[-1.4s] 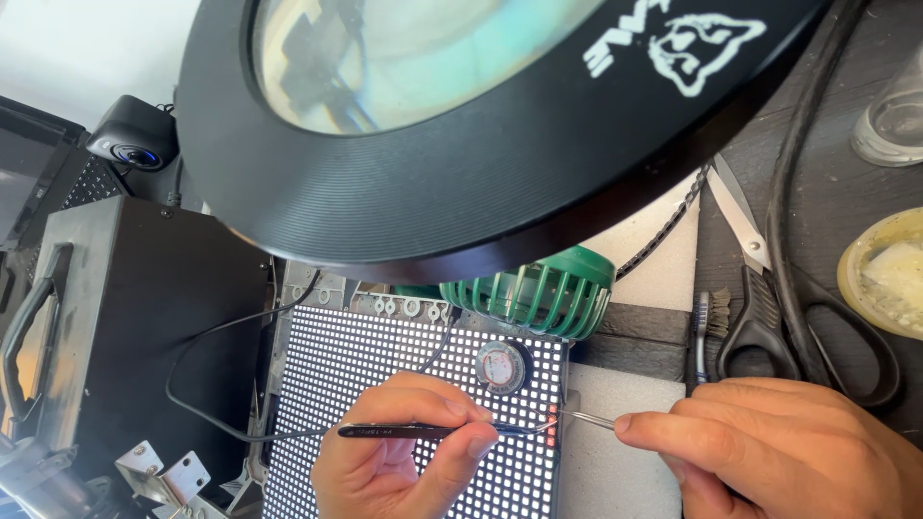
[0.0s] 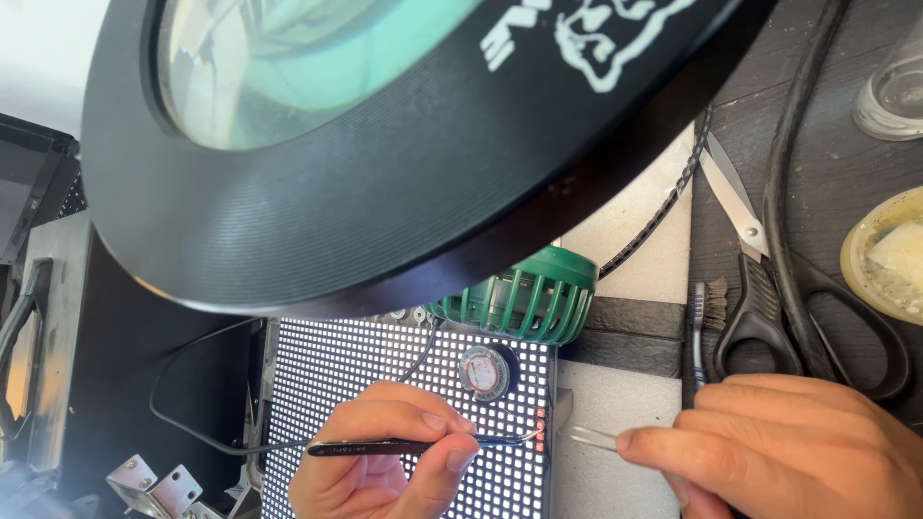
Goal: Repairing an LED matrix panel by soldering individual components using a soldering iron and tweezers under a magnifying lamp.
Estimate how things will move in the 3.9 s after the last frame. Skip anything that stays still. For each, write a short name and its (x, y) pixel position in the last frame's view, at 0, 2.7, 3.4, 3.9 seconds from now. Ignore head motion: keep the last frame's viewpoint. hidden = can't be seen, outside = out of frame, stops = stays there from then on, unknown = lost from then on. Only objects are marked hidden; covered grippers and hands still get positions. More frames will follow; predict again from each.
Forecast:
black curved tweezers: (415, 447) hidden outside (328, 480)
silver straight tweezers: (606, 441) (630, 469) stops

